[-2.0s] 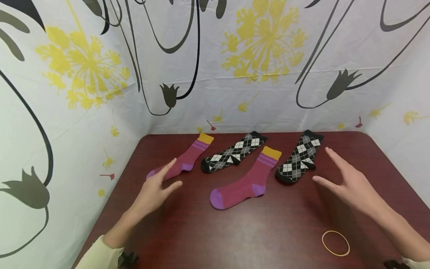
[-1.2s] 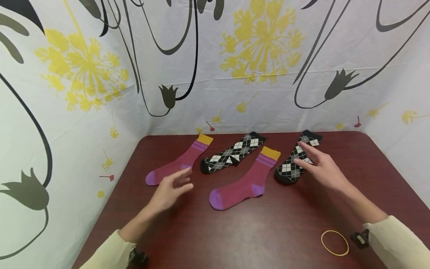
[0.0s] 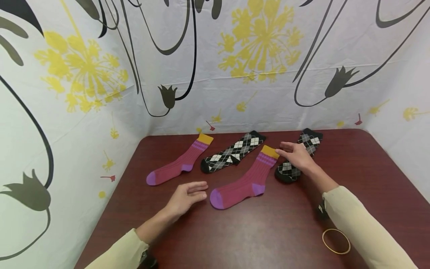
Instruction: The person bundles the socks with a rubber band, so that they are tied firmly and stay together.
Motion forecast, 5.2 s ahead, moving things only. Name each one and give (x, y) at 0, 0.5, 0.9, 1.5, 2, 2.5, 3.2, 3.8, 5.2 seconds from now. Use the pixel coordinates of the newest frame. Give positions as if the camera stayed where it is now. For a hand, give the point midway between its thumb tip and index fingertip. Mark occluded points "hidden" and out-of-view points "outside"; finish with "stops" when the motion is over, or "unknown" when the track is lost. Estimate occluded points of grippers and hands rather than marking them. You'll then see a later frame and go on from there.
pink sock with yellow cuff: (250, 182) (250, 182) (250, 182) (249, 184) (247, 184) (240, 179) (243, 191) (246, 217) (248, 229)
left hand: (210, 189) (215, 191) (217, 193) (218, 197) (214, 190) (204, 181) (199, 182) (199, 201) (206, 206)
right hand: (283, 146) (281, 150) (279, 150) (278, 150) (279, 148) (283, 147) (297, 168) (307, 197) (304, 214)

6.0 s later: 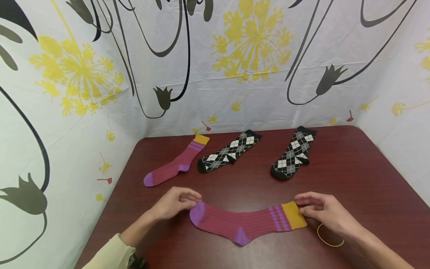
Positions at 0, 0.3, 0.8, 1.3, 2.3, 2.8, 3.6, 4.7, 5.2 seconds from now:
left hand: (203, 201) (200, 199) (189, 193) (171, 180) (147, 171) (147, 174) (148, 177) stops
right hand: (301, 204) (301, 198) (289, 177) (266, 158) (230, 136) (218, 131) (208, 135) stops

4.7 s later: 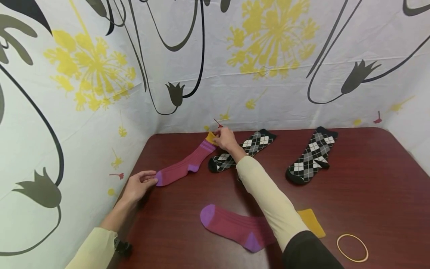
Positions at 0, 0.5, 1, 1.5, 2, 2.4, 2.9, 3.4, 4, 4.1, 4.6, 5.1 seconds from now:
pink sock with yellow cuff: (189, 162) (189, 163) (189, 162) (195, 157) (208, 158) (227, 167) (247, 182) (254, 198) (260, 214) (260, 218) (260, 230) (258, 229)
left hand: (161, 176) (161, 175) (158, 174) (160, 171) (170, 168) (184, 169) (198, 178) (206, 188) (209, 200) (209, 202) (211, 211) (212, 212)
right hand: (217, 136) (219, 136) (219, 134) (229, 126) (249, 129) (274, 141) (306, 162) (322, 181) (330, 200) (331, 203) (327, 215) (321, 219)

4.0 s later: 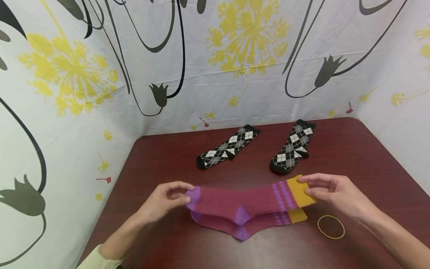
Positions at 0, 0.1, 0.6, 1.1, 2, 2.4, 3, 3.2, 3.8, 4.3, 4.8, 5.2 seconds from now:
pink sock with yellow cuff: (245, 203) (245, 207) (246, 218) (244, 218) (244, 218) (244, 219) (244, 218) (244, 218) (243, 219) (243, 219) (244, 207) (244, 206)
left hand: (196, 194) (197, 197) (200, 205) (200, 206) (200, 209) (200, 209) (201, 208) (201, 208) (202, 206) (202, 202) (203, 194) (204, 190)
right hand: (307, 185) (308, 188) (305, 199) (300, 204) (300, 208) (300, 209) (300, 208) (299, 206) (296, 200) (297, 200) (296, 187) (293, 184)

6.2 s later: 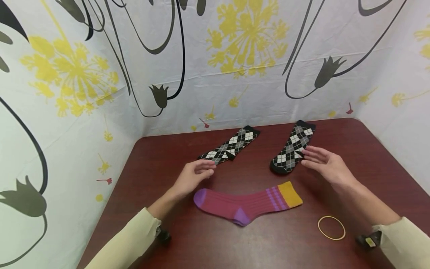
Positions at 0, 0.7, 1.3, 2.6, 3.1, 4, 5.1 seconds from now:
black argyle sock: (294, 148) (294, 148) (294, 148) (293, 149) (291, 152) (282, 160) (257, 170)
left hand: (218, 167) (254, 158) (272, 159) (279, 165) (276, 165) (253, 161) (222, 170)
right hand: (307, 153) (320, 124) (325, 121) (319, 123) (315, 128) (314, 134) (305, 152)

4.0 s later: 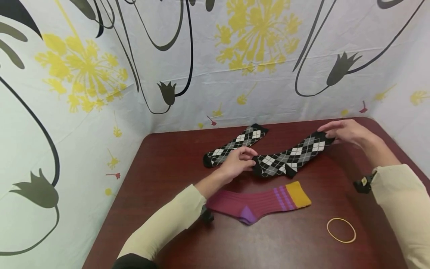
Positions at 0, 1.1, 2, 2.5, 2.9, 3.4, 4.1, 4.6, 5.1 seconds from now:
black argyle sock: (291, 159) (264, 169) (255, 194) (254, 199) stops
left hand: (261, 160) (229, 168) (216, 188) (214, 193) stops
right hand: (325, 134) (315, 152) (307, 178) (307, 185) (311, 184) (307, 188) (304, 191) stops

